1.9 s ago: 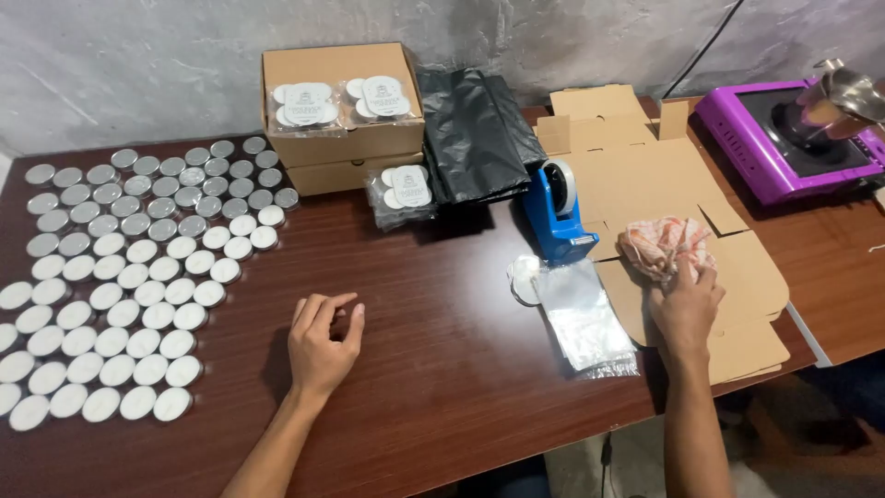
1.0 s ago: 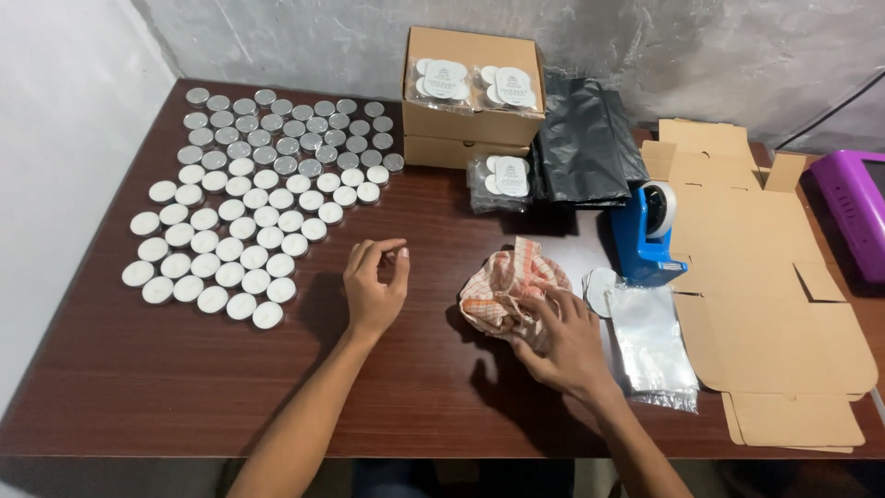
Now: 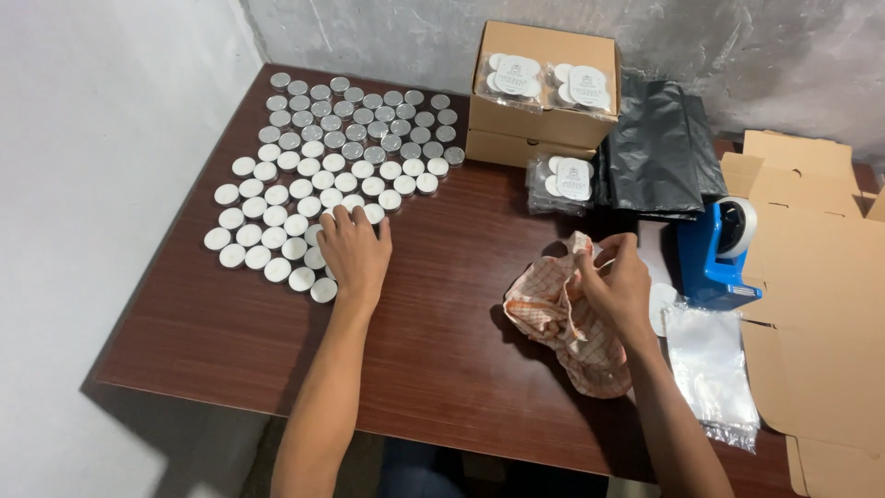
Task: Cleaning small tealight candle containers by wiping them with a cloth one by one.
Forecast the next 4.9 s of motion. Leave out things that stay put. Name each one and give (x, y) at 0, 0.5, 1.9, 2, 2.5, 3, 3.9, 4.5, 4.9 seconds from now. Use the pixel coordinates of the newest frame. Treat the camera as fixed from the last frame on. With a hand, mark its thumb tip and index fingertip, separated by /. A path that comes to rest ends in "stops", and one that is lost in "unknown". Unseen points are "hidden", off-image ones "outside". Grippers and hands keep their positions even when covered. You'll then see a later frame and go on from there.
white tealight candle: (354, 225) (356, 225) (539, 275) (541, 278) (532, 279) (533, 280) stops
left hand: (381, 221)/(360, 220) (383, 224)/(364, 223) (546, 291)/(538, 256) (548, 296)/(538, 261) (542, 295)/(530, 264) (540, 299)/(529, 266) (535, 306)/(527, 273) stops
right hand: (581, 256)/(603, 248) (560, 288)/(574, 285) (567, 276)/(557, 250) (558, 279)/(550, 252) (547, 288)/(553, 274) (541, 294)/(543, 269) (540, 311)/(536, 282) (540, 301)/(537, 280) (538, 303)/(535, 279)

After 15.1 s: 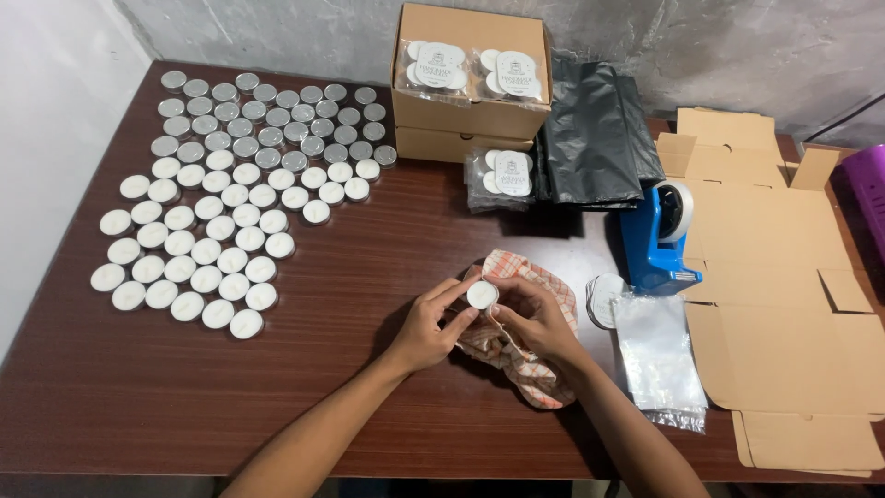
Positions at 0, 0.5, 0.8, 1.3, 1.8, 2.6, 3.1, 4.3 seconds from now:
left hand: (476, 311)/(483, 275) (474, 310)/(480, 275) (473, 310)/(478, 272) (469, 304)/(465, 279) (479, 306)/(475, 274) stops

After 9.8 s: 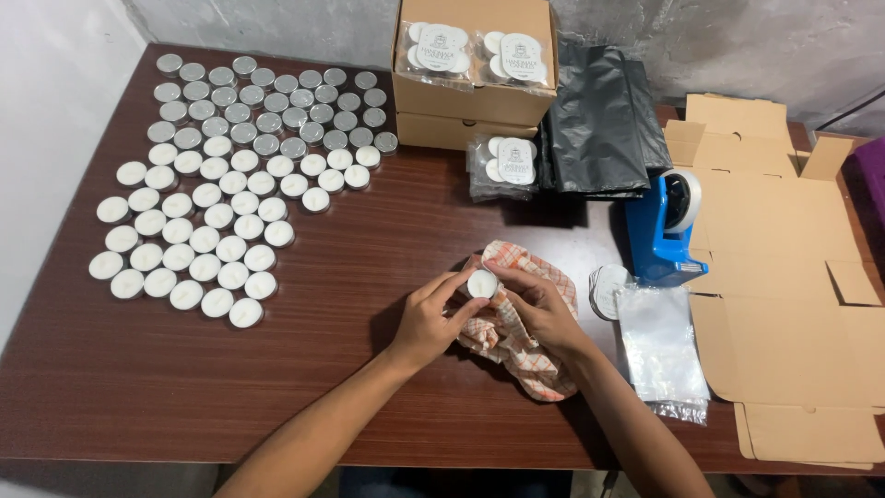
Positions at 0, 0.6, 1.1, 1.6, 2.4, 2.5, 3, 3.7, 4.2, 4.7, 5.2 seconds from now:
orange and white checked cloth: (519, 324) (518, 323) (520, 326) (521, 328) (517, 327) (517, 325) (517, 326) (512, 331) (514, 324) (604, 386) (552, 388)
white tealight candle: (483, 284) (481, 286) (483, 290) (484, 291) (478, 288) (479, 289) (478, 286) (449, 236) (466, 222) stops
left hand: (490, 298)/(478, 268) (488, 302)/(477, 272) (488, 305)/(479, 274) (488, 305)/(480, 273) (485, 304)/(475, 274) (484, 304)/(476, 274) (486, 303)/(474, 273) (457, 248)/(438, 229) (471, 269)/(458, 255) (545, 407)/(568, 388) (543, 415)/(496, 396)
right hand: (498, 293)/(484, 264) (497, 293)/(483, 265) (501, 300)/(491, 269) (498, 303)/(491, 276) (493, 301)/(488, 280) (492, 302)/(485, 277) (497, 293)/(495, 281) (487, 312)/(490, 297) (526, 281)/(532, 271) (648, 347)/(633, 339) (556, 274)/(545, 280)

